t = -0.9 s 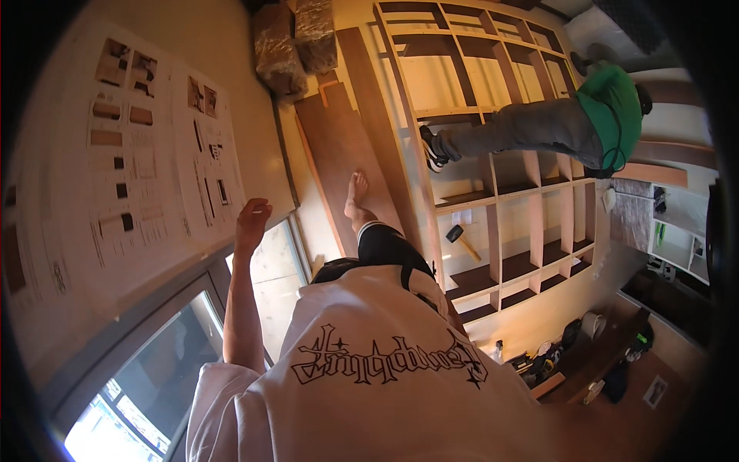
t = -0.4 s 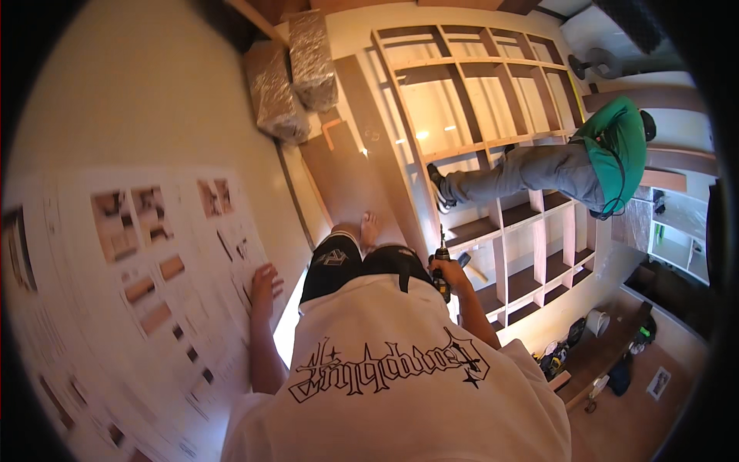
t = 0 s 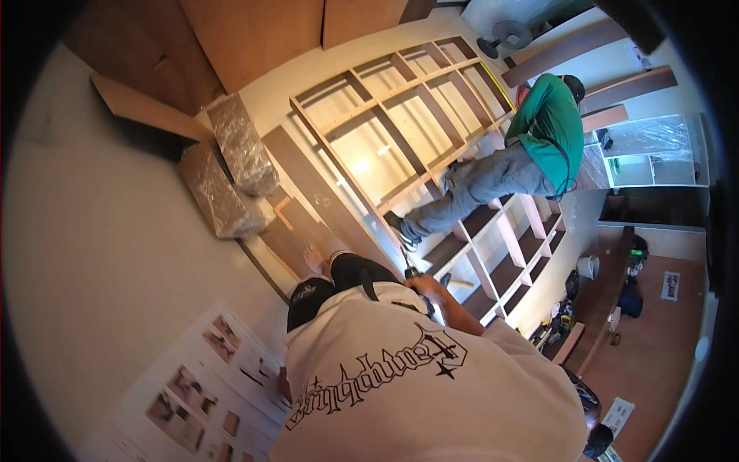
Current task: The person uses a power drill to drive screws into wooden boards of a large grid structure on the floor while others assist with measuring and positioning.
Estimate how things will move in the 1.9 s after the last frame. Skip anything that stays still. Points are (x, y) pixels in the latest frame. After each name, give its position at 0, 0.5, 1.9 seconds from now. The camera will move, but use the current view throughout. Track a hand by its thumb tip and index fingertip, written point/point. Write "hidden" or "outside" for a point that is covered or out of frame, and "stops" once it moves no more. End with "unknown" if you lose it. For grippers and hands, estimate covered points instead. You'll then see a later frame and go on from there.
black cordless power drill: (415, 277) hidden (330, 153)
left hand: (279, 360)/(275, 354) (244, 282)/(244, 281) (222, 73)/(223, 75)
right hand: (404, 285)/(408, 288) (384, 256)/(388, 263) (309, 152)/(311, 154)

